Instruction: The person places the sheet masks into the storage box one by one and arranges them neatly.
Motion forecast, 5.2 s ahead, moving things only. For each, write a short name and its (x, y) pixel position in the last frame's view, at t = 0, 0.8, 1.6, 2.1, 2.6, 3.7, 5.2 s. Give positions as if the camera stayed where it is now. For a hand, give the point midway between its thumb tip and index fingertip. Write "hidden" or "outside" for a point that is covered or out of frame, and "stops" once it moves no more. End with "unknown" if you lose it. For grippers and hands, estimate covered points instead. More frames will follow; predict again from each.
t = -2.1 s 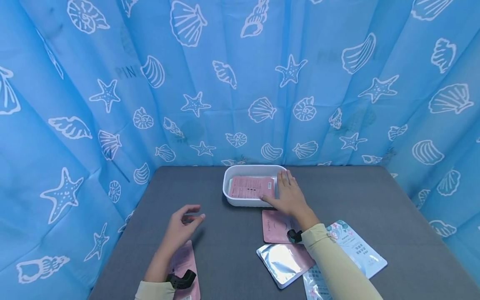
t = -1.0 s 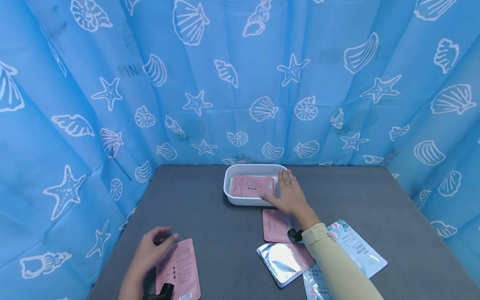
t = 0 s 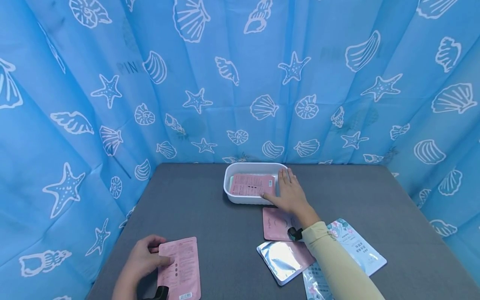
pink sheet mask packet: (179, 269) (184, 269) (189, 258) (192, 241) (197, 231) (209, 203) (220, 185)
left hand: (174, 251) (179, 255) (182, 240) (185, 223) (191, 214) (210, 189) (211, 173)

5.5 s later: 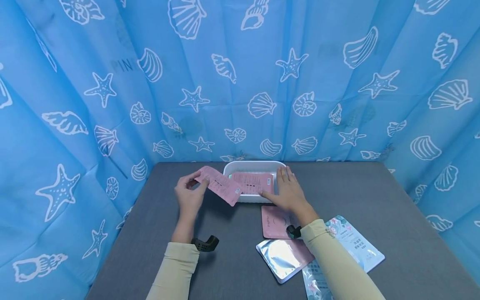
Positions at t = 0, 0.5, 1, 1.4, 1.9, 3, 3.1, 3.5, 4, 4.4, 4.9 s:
pink sheet mask packet: (218, 185) (229, 179) (238, 180) (239, 180) (247, 182) stops
left hand: (208, 176) (213, 181) (217, 183) (223, 186) (230, 192) (232, 190) (232, 188) (237, 179) (243, 174) (248, 175) (252, 177)

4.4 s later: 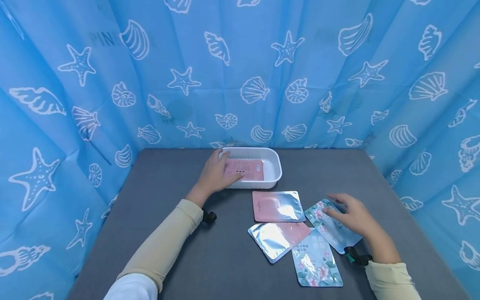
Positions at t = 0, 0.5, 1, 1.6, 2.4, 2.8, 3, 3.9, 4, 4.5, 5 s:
blue floral sheet mask packet: (333, 226) (333, 226) (333, 226) (332, 225) (333, 228) (334, 226) (336, 223) (322, 202) (319, 200) (301, 189) (287, 186)
right hand: (329, 202) (343, 218) (342, 220) (340, 221) (338, 224) (339, 216) (340, 213) (327, 193) (325, 191) (308, 180) (296, 176)

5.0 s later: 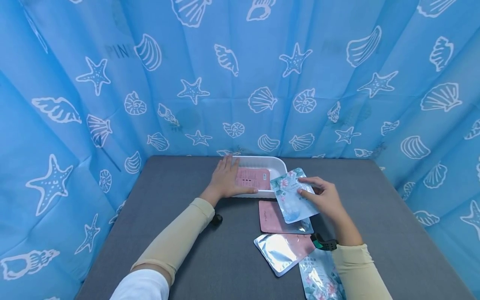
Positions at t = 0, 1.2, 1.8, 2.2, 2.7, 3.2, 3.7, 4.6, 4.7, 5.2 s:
blue floral sheet mask packet: (294, 196) (285, 187) (287, 192) (289, 183) (289, 182) (285, 181) (280, 176) (270, 177) (266, 178) (261, 178)
right hand: (303, 185) (301, 176) (301, 180) (307, 176) (308, 178) (303, 180) (298, 181) (295, 186) (294, 188) (295, 191)

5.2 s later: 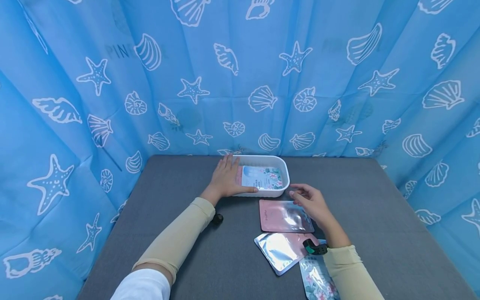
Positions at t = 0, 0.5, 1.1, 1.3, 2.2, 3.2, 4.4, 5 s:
pink and silver sheet mask packet: (286, 216) (286, 216) (286, 216) (286, 216) (285, 219) (284, 226) (291, 188) (294, 181)
right hand: (296, 190) (297, 196) (293, 202) (290, 205) (288, 210) (293, 218) (307, 184) (310, 180)

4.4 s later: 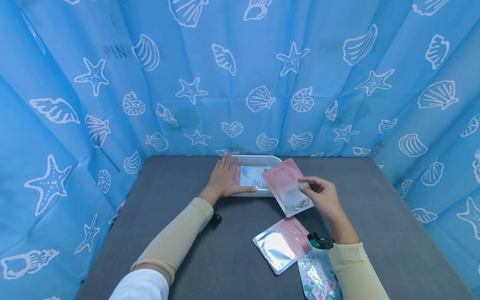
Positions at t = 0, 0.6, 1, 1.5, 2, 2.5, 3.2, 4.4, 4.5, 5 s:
pink and silver sheet mask packet: (289, 187) (292, 181) (294, 180) (291, 178) (284, 175) (283, 176) (284, 175) (277, 175) (275, 174) (268, 174)
right hand: (305, 184) (307, 180) (309, 180) (307, 180) (297, 186) (305, 182) (316, 180) (304, 183) (303, 184) (295, 186)

